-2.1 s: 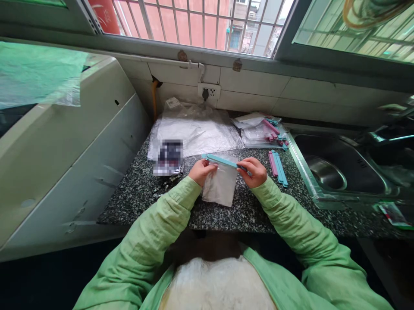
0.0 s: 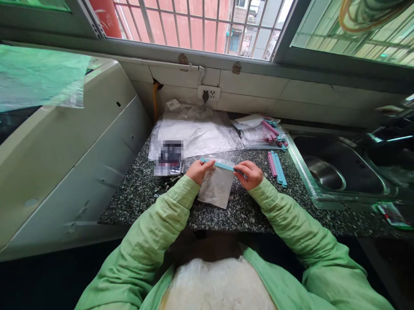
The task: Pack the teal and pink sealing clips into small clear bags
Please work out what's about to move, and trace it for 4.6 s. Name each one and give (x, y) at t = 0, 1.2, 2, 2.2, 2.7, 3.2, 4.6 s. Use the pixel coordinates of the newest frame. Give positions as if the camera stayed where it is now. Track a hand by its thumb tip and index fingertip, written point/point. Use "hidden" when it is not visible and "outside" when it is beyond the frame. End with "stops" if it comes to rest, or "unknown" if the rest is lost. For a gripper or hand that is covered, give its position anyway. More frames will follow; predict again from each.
teal sealing clip: (221, 166) (223, 173) (226, 175) (226, 173) (226, 172) (227, 168) (239, 158)
small clear plastic bag: (216, 185) (214, 190) (215, 195) (217, 194) (218, 193) (221, 189) (231, 177)
left hand: (217, 160)/(214, 166) (219, 164)/(212, 168) (225, 169)/(216, 173) (225, 170)/(217, 172) (226, 169)/(216, 173) (227, 172)/(219, 176) (229, 175)/(219, 181)
right hand: (235, 172)/(233, 169) (231, 179)/(232, 178) (227, 179)/(233, 182) (227, 178)/(233, 181) (228, 177)/(233, 181) (233, 172)/(233, 175) (243, 163)/(243, 164)

